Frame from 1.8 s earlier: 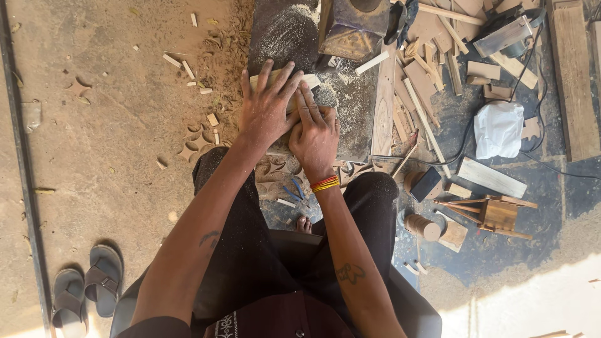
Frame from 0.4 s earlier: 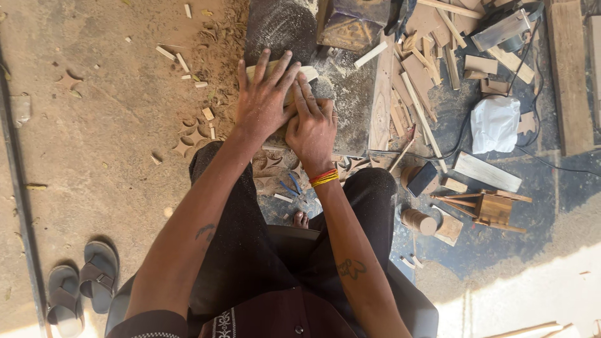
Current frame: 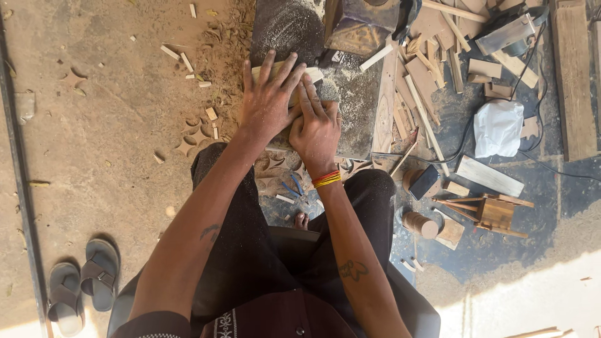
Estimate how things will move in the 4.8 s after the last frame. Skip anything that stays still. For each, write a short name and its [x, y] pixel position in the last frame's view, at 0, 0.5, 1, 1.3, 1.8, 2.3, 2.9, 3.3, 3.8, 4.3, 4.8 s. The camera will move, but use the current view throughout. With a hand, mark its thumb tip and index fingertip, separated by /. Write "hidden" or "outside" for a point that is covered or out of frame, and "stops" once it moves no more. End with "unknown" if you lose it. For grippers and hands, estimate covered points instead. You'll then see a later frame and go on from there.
pale flat wooden piece: [291, 81] [292, 80] [294, 78] [292, 78] [293, 75] [294, 84] [325, 118] [317, 111] [321, 108] stops
left hand: [308, 107]/[302, 64] [308, 105]/[302, 63] [309, 104]/[302, 63] [306, 102]/[301, 62] [308, 101]/[302, 58] [294, 98]/[292, 60] [320, 163]/[311, 117] [314, 150]/[304, 108] [318, 150]/[314, 95] stops
right hand: [306, 116]/[300, 81] [306, 116]/[301, 80] [307, 114]/[302, 78] [306, 114]/[302, 79] [307, 112]/[303, 76] [306, 107]/[302, 87] [321, 123]/[327, 102] [320, 109]/[322, 92] [329, 106]/[328, 91] [331, 108]/[325, 84] [332, 107]/[327, 84]

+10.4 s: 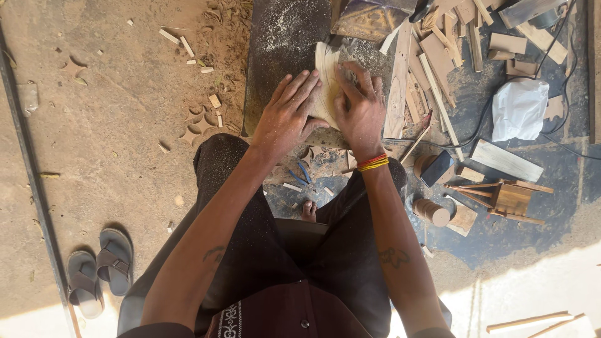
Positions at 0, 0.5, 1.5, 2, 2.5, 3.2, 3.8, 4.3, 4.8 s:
pale flat wooden piece: [327, 85] [328, 85] [327, 82] [326, 80] [326, 79] stops
left hand: [326, 129]/[319, 83] [327, 128]/[322, 85] [324, 125]/[320, 80] [321, 124]/[318, 78] [319, 120]/[317, 76] [318, 118]/[317, 73] [319, 115]/[317, 70] [317, 113]/[317, 68] [318, 110]/[318, 65]
right hand: [345, 95]/[338, 69] [346, 93]/[339, 67] [344, 90]/[338, 65] [342, 90]/[338, 64] [342, 88]/[337, 64] [342, 86]/[338, 62] [342, 83]/[338, 61] [340, 81]/[337, 60] [333, 95]/[337, 74]

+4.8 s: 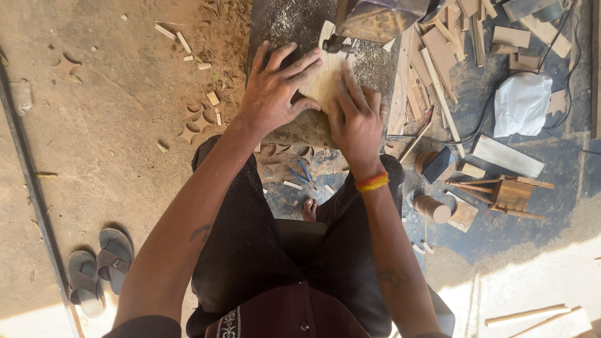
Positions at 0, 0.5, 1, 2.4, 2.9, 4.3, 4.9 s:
pale flat wooden piece: [328, 74] [326, 71] [326, 69] [325, 69] [323, 67] [323, 64] [329, 61]
left hand: [318, 110]/[319, 63] [315, 107]/[318, 62] [313, 106]/[319, 61] [311, 101]/[320, 57] [311, 97]/[318, 52] [307, 54]/[330, 38] [311, 61]/[329, 34]
right hand: [334, 95]/[339, 73] [318, 115]/[336, 80] [316, 109]/[336, 79] [314, 104]/[336, 76] [314, 101]/[336, 73] [338, 99]/[339, 68] [311, 86]/[347, 67]

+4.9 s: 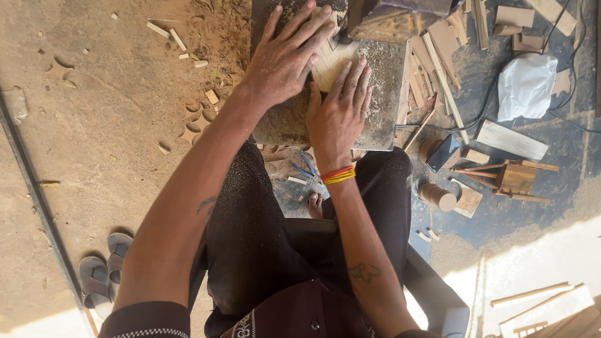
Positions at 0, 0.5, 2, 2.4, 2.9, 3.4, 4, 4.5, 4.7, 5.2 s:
left hand: [312, 56]/[331, 27] [318, 62]/[322, 23] [325, 78]/[317, 34] [327, 79]/[316, 36] [325, 77]/[315, 38] [325, 73]/[316, 34] [324, 73]/[317, 33] [322, 70]/[316, 30] stops
right hand: [314, 83]/[351, 62] [323, 85]/[352, 56] [342, 83]/[349, 45] [333, 86]/[350, 44] [336, 83]/[352, 44] [333, 81]/[349, 45] [332, 80]/[353, 44] [332, 79]/[351, 41] [332, 80]/[350, 40] [338, 81]/[342, 55]

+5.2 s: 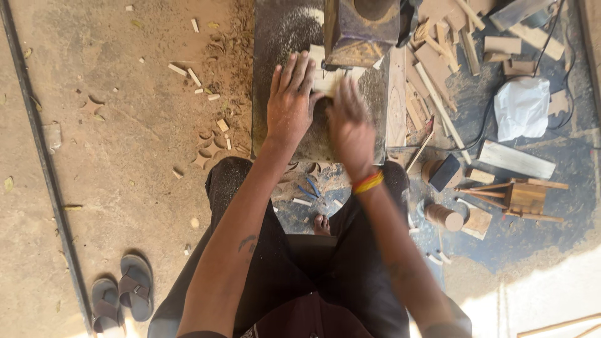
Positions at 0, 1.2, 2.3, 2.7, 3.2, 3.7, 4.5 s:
pale flat wooden piece: [328, 75] [321, 70] [319, 68] [318, 65] [314, 61] stops
left hand: [322, 94]/[313, 60] [324, 117]/[313, 71] [309, 99]/[312, 76] [317, 107]/[315, 78] [325, 111]/[316, 78] [327, 119]/[317, 81] [323, 121]/[318, 80]
right hand: [335, 106]/[336, 83] [343, 107]/[341, 76] [348, 105]/[341, 76] [346, 103]/[342, 70] [337, 96]/[342, 71] [331, 93]/[339, 73] [330, 90]/[337, 70]

